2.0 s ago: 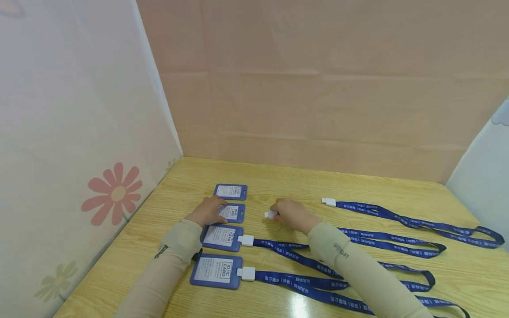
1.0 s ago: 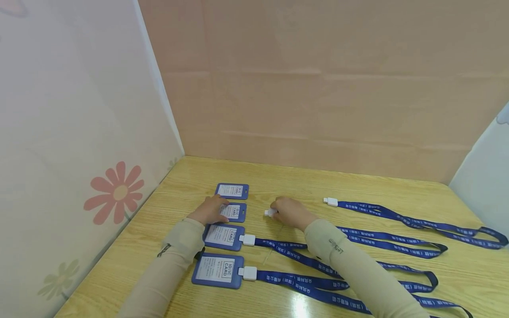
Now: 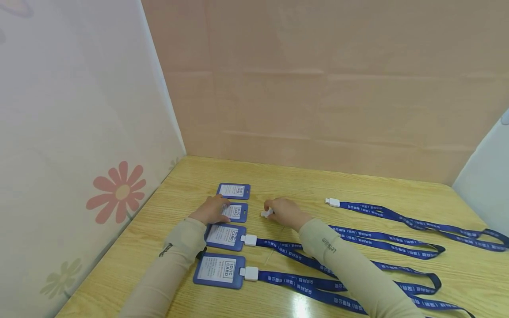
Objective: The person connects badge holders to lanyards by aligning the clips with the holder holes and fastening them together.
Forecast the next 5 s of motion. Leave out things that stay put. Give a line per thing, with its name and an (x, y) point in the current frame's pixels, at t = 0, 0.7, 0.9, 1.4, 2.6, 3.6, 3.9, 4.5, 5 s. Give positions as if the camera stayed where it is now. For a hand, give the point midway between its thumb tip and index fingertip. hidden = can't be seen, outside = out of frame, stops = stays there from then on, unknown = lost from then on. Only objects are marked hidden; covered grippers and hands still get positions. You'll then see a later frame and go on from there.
blue lanyard with white clip: (361, 236) (357, 235) (356, 235) (350, 234) (341, 232) stops
right hand: (270, 218) (267, 222) (267, 223) (262, 221) (258, 219) stops

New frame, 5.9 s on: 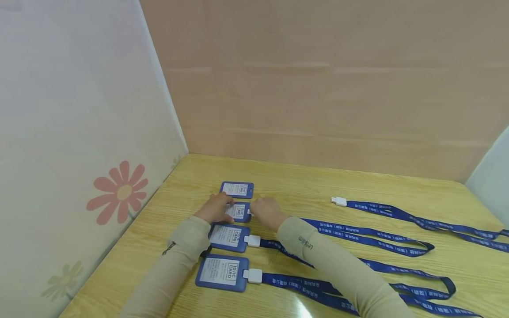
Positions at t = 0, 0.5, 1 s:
right hand: (258, 218) (259, 217) (273, 205)

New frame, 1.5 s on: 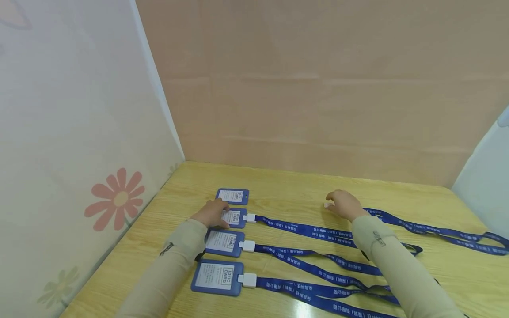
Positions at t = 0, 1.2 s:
left hand: (232, 222) (237, 197)

